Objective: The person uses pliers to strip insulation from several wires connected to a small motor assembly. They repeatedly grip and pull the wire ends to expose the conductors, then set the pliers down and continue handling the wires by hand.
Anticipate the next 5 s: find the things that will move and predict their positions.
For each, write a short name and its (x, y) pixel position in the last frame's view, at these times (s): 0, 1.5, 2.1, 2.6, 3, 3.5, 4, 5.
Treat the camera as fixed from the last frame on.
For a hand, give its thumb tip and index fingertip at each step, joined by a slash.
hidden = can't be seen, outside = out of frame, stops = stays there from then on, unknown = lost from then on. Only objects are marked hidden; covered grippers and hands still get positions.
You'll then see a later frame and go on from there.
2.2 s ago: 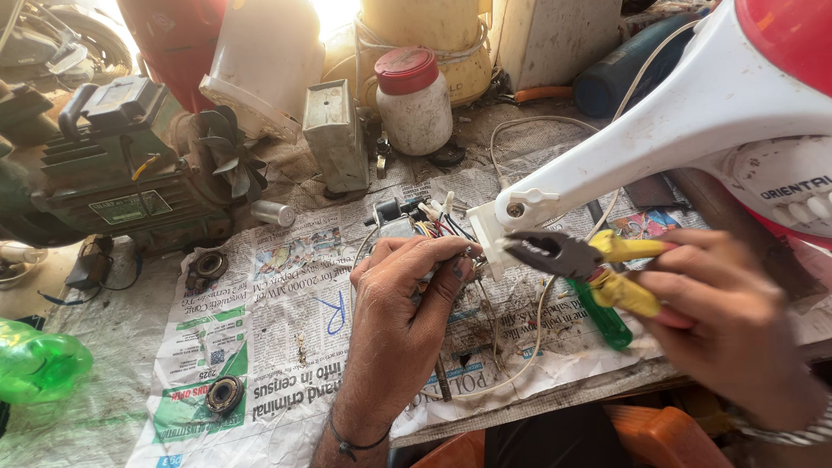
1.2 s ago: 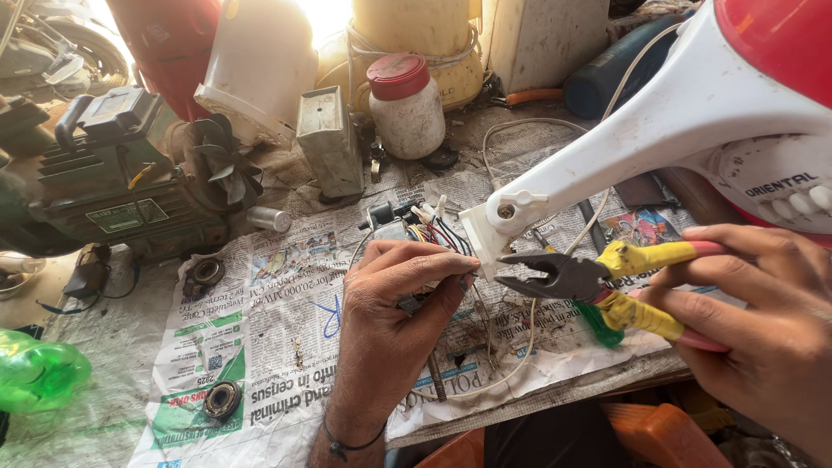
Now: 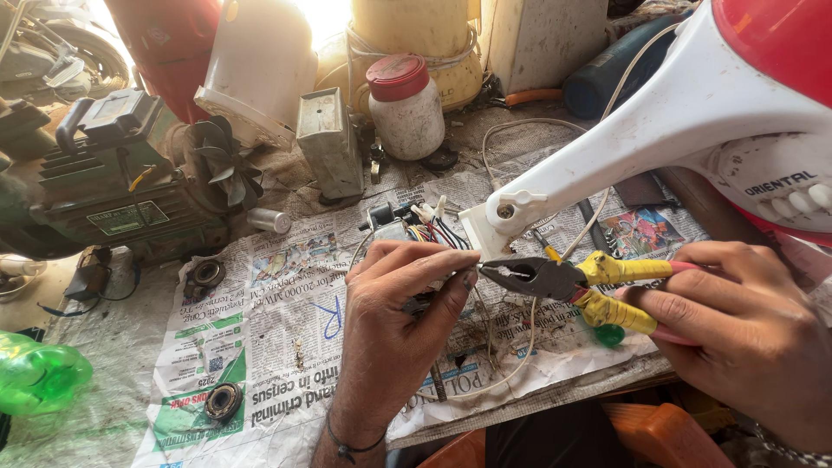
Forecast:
pliers with yellow-taped red handles: (580, 285) (575, 292) (576, 289) (572, 291) (571, 284) (569, 286) (566, 286) (553, 282)
left hand: (475, 280)/(477, 261) (468, 287)/(474, 280) (468, 282)/(475, 275) (469, 289)/(474, 277) (469, 280)/(475, 265) (453, 294)/(474, 272) (472, 278)/(474, 264) (454, 289)/(463, 266)
right hand: (655, 329)/(648, 296) (655, 339)/(649, 308) (647, 326)/(644, 295) (648, 327)/(639, 302) (642, 320)/(636, 296) (639, 318)/(636, 294) (635, 329)/(622, 297) (594, 295)/(586, 281)

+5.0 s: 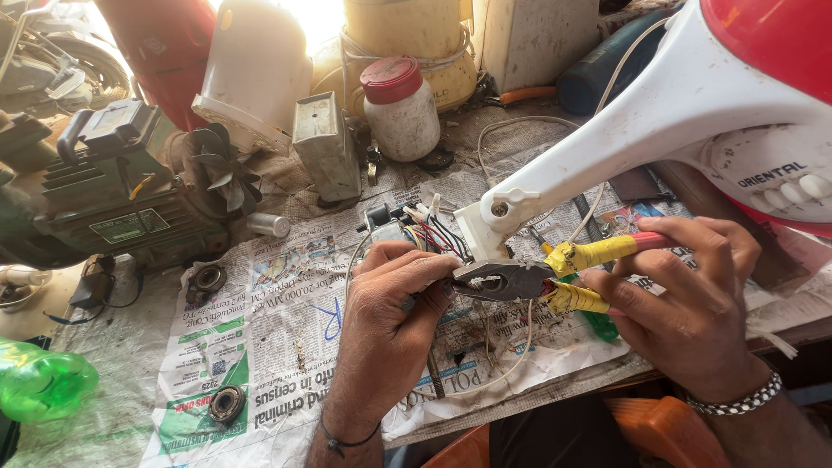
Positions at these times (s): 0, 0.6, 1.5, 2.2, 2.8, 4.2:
right hand: (591, 290)/(582, 277) (585, 305)/(572, 276) (596, 305)/(574, 277) (590, 297)/(579, 277) (590, 307)/(577, 276) (601, 322)/(578, 282)

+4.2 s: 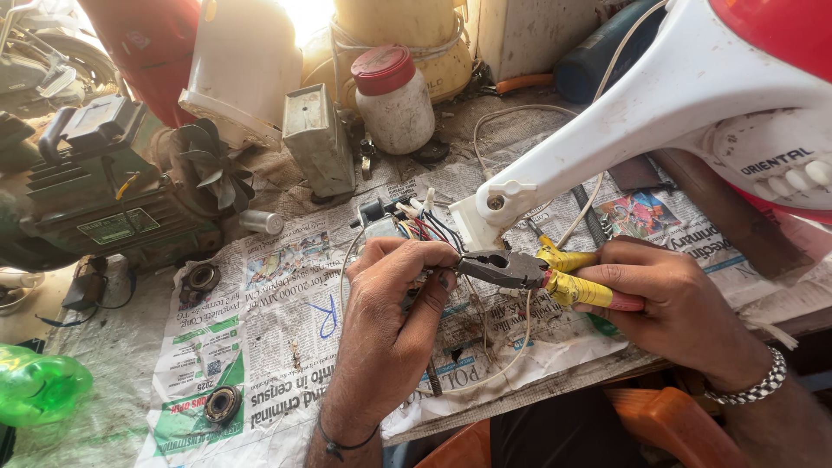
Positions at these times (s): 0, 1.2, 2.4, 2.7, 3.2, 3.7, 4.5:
pliers with yellow-taped red handles: (546, 274) (590, 232) (597, 252) (598, 256) (597, 250) (596, 252) (556, 265)
bunch of colored motor wires: (432, 229) (432, 231) (430, 236) (431, 238) (433, 239) (439, 245) (430, 238)
left hand: (455, 280)/(457, 265) (462, 277)/(438, 256) (422, 269)/(409, 244) (420, 272)/(386, 200) (423, 273)/(410, 209) (436, 264)/(431, 229) (452, 274)/(449, 256)
right hand: (601, 314)/(577, 274) (616, 279)/(616, 247) (687, 285)/(658, 261) (687, 291)/(661, 266) (682, 289)/(655, 262) (679, 292)/(658, 268) (622, 310)/(592, 262)

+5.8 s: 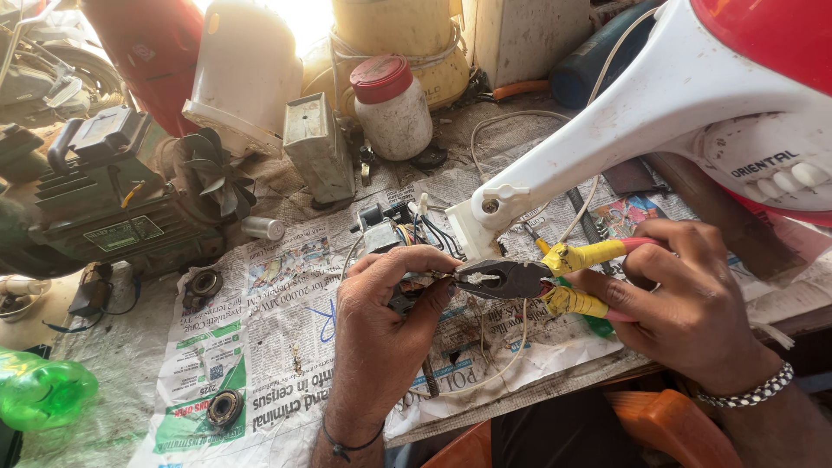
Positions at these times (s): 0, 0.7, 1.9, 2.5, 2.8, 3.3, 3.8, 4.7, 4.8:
pliers with yellow-taped red handles: (547, 279) (545, 280) (552, 269) (552, 281) (550, 284) (649, 230) (598, 246) (558, 277) (558, 277)
left hand: (452, 288)/(455, 268) (454, 286)/(452, 267) (463, 283)/(455, 272) (460, 292)/(453, 283) (468, 289)/(456, 283) (470, 281)/(458, 275) (453, 270)/(462, 253) (449, 277)/(458, 266) (448, 279)/(455, 267)
right hand: (599, 311)/(572, 273) (600, 307)/(561, 272) (605, 303)/(562, 263) (604, 303)/(577, 271) (609, 305)/(576, 272) (653, 284)/(644, 249) (666, 288)/(652, 254) (631, 308)/(602, 272) (625, 306)/(594, 269)

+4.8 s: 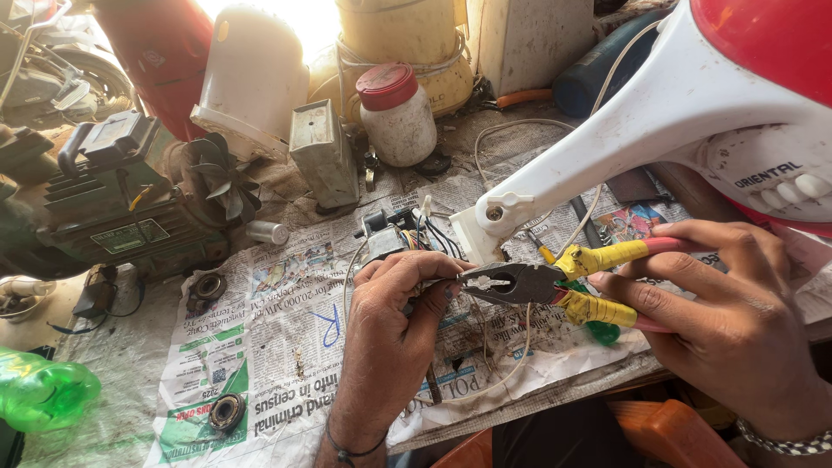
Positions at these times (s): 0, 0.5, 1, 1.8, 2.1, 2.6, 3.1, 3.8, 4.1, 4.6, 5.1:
pliers with yellow-taped red handles: (562, 285) (556, 287) (550, 291) (554, 304) (552, 300) (551, 298) (552, 302) (554, 295) (551, 287) (547, 292) (540, 298)
left hand: (452, 286)/(459, 274) (453, 298)/(459, 281) (446, 303)/(458, 283) (455, 303)/(469, 292) (454, 301)/(469, 292) (461, 301)/(472, 294) (461, 303)/(473, 297) (465, 303)/(471, 292) (468, 293)/(466, 282) (470, 284)/(461, 276) (457, 275)/(463, 276)
right hand: (629, 314)/(597, 277) (616, 314)/(594, 278) (604, 309)/(594, 278) (613, 277)/(631, 256) (601, 285)/(622, 248) (604, 300)/(616, 229) (614, 299)/(619, 248) (610, 294)/(614, 255) (617, 303)/(612, 251) (614, 342)/(582, 279) (610, 378)/(595, 356)

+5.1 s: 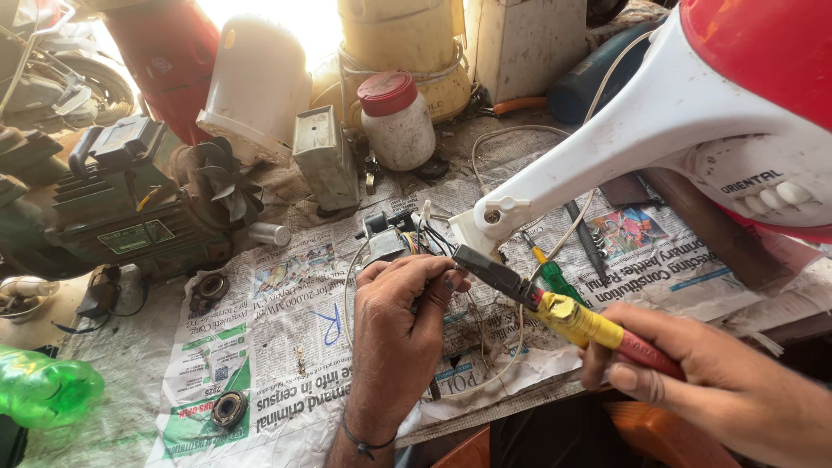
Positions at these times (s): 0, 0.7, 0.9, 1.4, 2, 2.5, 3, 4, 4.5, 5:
pliers with yellow-taped red handles: (536, 298) (515, 299) (516, 300) (516, 299) (518, 303) (513, 304) (520, 297) (556, 253) (581, 238) (582, 239)
left hand: (455, 274)/(461, 274) (462, 287)/(468, 288) (457, 289)/(467, 289) (457, 288)/(462, 287) (464, 289)/(469, 286) (460, 292)/(461, 292) (450, 289)/(461, 288) (428, 264)/(431, 253) (429, 272)/(405, 234) (465, 279)/(386, 208)
right hand: (604, 374)/(589, 353) (572, 380)/(564, 347) (575, 377)/(556, 348) (581, 363)/(558, 344) (570, 388)/(567, 353) (591, 360)/(552, 352) (606, 341)/(568, 337) (631, 318)/(608, 280) (622, 307)/(628, 257) (623, 313)/(622, 268)

